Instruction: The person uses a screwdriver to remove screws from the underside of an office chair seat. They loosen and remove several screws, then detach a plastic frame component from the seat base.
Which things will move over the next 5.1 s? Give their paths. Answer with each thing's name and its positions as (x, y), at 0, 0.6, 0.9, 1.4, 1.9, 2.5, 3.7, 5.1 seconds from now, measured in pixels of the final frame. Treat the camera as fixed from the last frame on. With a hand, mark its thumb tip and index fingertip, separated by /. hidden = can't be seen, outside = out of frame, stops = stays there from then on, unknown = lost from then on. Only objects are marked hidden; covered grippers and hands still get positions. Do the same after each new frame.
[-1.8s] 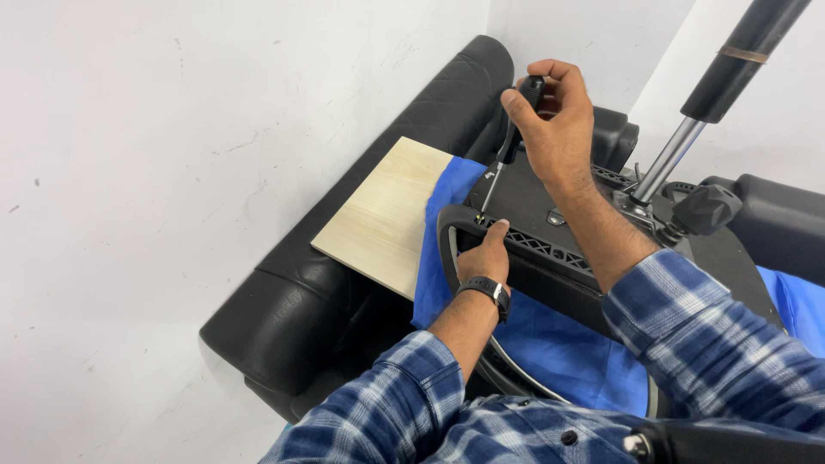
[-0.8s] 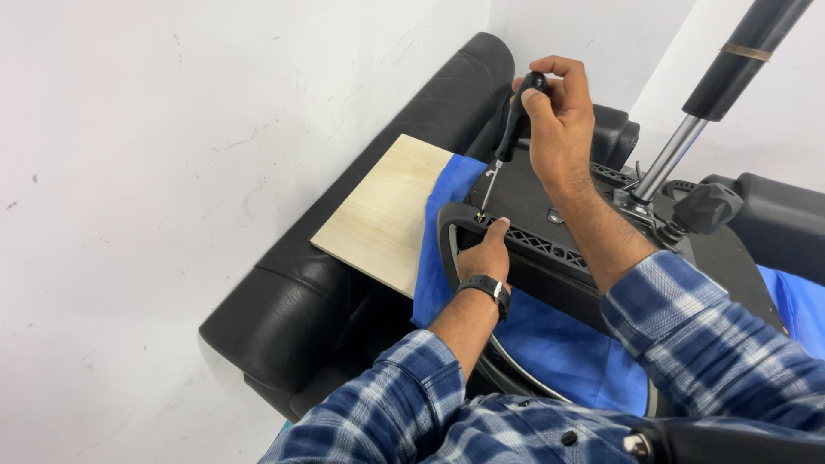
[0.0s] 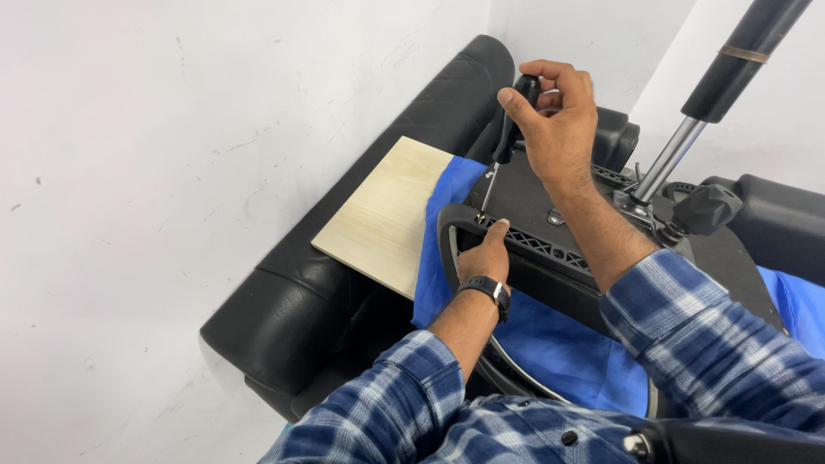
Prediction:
black-handled screwdriver: (505, 144) (505, 144) (505, 145) (504, 146) (508, 146) (509, 143) (451, 181) hidden
black plastic loop armrest frame: (541, 249) (542, 249) (541, 249) (541, 250) (543, 250) (543, 251) (546, 251) (569, 296)
small metal screw: (480, 218) (480, 218) (479, 218) (479, 218) (480, 218) (480, 218) (523, 262) (523, 262)
left hand: (505, 221)/(486, 249) (504, 221)/(486, 251) (504, 221)/(487, 248) (504, 222)/(484, 248) (504, 223)/(486, 252) (504, 224)/(487, 249) (506, 223)/(489, 248) (541, 251)/(526, 284)
right hand: (508, 95)/(524, 72) (517, 93)/(526, 69) (505, 98)/(524, 74) (503, 96)/(525, 75) (523, 95)/(538, 71) (533, 97)/(543, 69) (509, 145)/(502, 136) (538, 243)/(541, 244)

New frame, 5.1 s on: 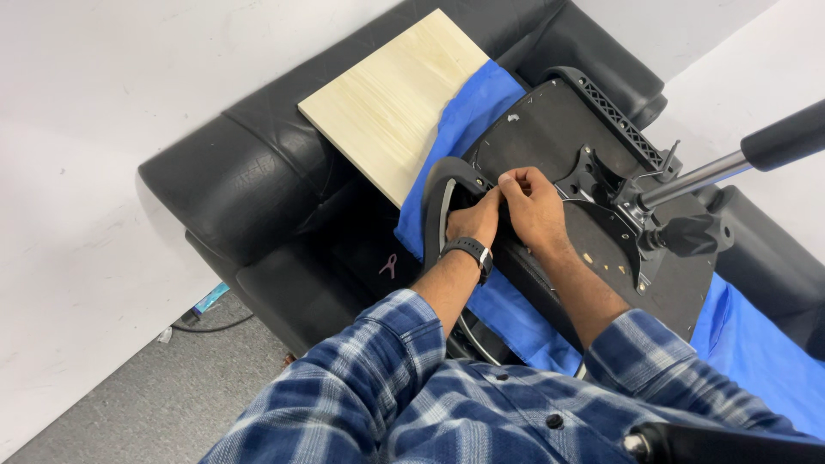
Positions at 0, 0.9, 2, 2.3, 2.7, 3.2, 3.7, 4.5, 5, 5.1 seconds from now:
black-handled screwdriver: hidden hidden hidden hidden hidden hidden hidden (385, 340) (383, 389) (408, 359)
black plastic loop armrest frame: (513, 245) (534, 260) (521, 175) (521, 175) (521, 175) (521, 175) (521, 175) (521, 175) (521, 175) (514, 239)
left hand: (505, 186)/(477, 217) (501, 233)/(485, 248) (319, 289)/(318, 291) (324, 241)/(317, 230) (317, 258)/(318, 238) (344, 237)/(343, 215) (358, 241)/(354, 223) (385, 306)/(389, 302) (402, 275)/(371, 218) (405, 258)/(359, 213)
right hand: (505, 177)/(508, 180) (505, 207)/(508, 198) (333, 293)/(337, 284) (334, 240)/(338, 234) (367, 197)/(371, 188) (392, 228)/(400, 225) (394, 216)/(409, 213) (385, 319)/(390, 314) (424, 326)/(439, 346) (444, 289)/(452, 312)

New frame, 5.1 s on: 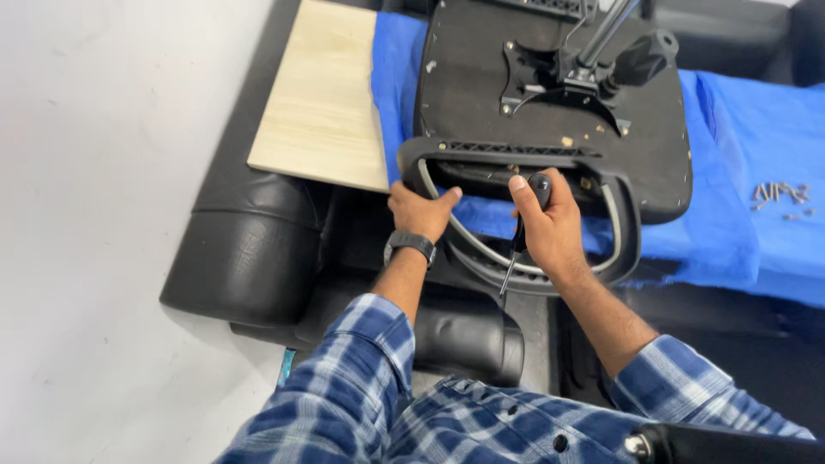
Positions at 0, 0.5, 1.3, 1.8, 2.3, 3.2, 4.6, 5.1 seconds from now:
black-handled screwdriver: (521, 236) (527, 155) (576, 31) (591, 7) outside (591, 6) outside outside
black plastic loop armrest frame: (518, 152) (470, 157) (461, 156) (465, 126) (463, 119) (464, 142) (469, 124) (471, 119)
black office chair seat with gas lift column: (557, 97) (557, 97) (517, 61) (522, 55) (522, 39) (522, 51) (503, 15) (503, 15)
small metal screw: (442, 146) (442, 146) (442, 146) (442, 146) (442, 146) (442, 146) outside outside
left hand: (456, 196)/(397, 186) (413, 200)/(383, 202) (404, 179)/(373, 182) (394, 141)/(367, 140) (375, 81)/(354, 87) (404, 28)/(393, 66) (395, 33)/(388, 83) (392, 26)/(389, 76)
right hand: (512, 180)/(525, 197) (533, 83)/(536, 112) outside outside outside outside outside outside

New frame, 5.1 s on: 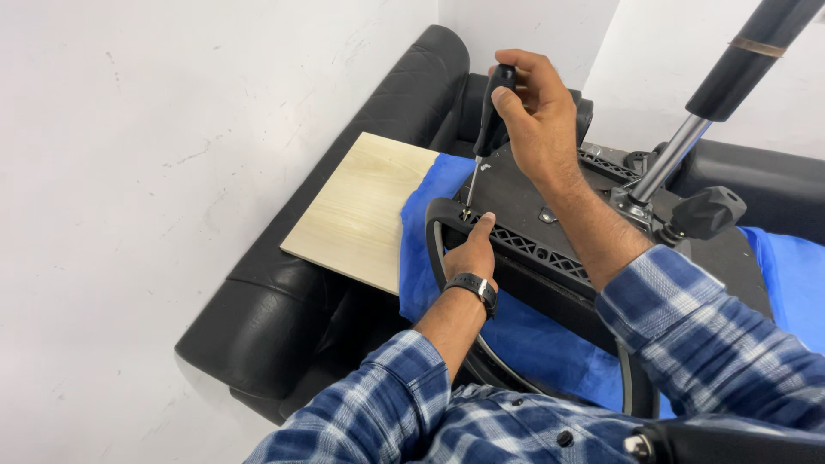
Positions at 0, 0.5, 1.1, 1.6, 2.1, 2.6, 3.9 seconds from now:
right hand: (498, 89)/(499, 58) (493, 93)/(501, 67) (513, 96)/(511, 62) (501, 89)/(513, 71) (541, 82)/(529, 73) (507, 81)/(512, 61) (498, 94)/(520, 73)

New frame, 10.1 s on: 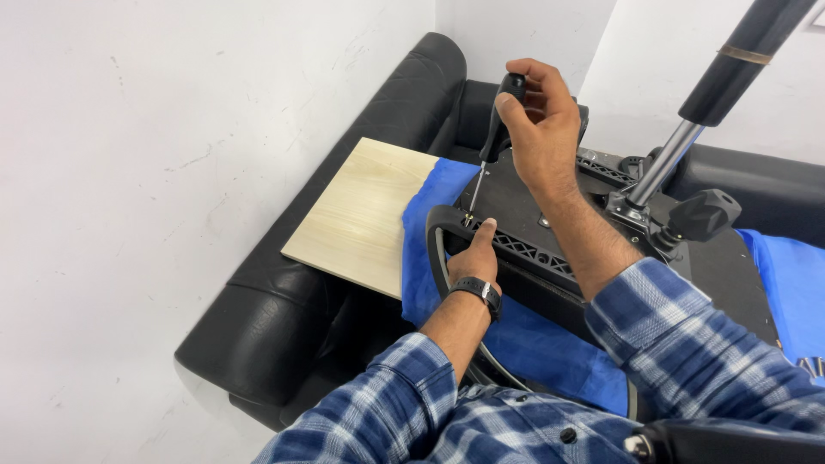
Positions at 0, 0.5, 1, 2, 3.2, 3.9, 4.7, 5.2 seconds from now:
black-handled screwdriver: (491, 146) (496, 148) (496, 148) (490, 147) (500, 182) (531, 230) (532, 278) (497, 324)
black plastic loop armrest frame: (538, 256) (536, 256) (536, 257) (536, 256) (542, 259) (527, 266) (508, 309) (457, 352)
left hand: (491, 220)/(476, 252) (489, 221)/(474, 251) (489, 222)/(474, 251) (492, 222)/(473, 253) (495, 221)/(480, 246) (479, 231)/(482, 263) (460, 270)/(464, 292) (399, 312)/(399, 343)
right hand: (505, 99)/(512, 68) (515, 94)/(523, 72) (513, 100)/(522, 74) (505, 105)/(519, 71) (470, 203)/(484, 199) (514, 239)/(529, 250) (513, 283)/(526, 292) (480, 335)/(496, 344)

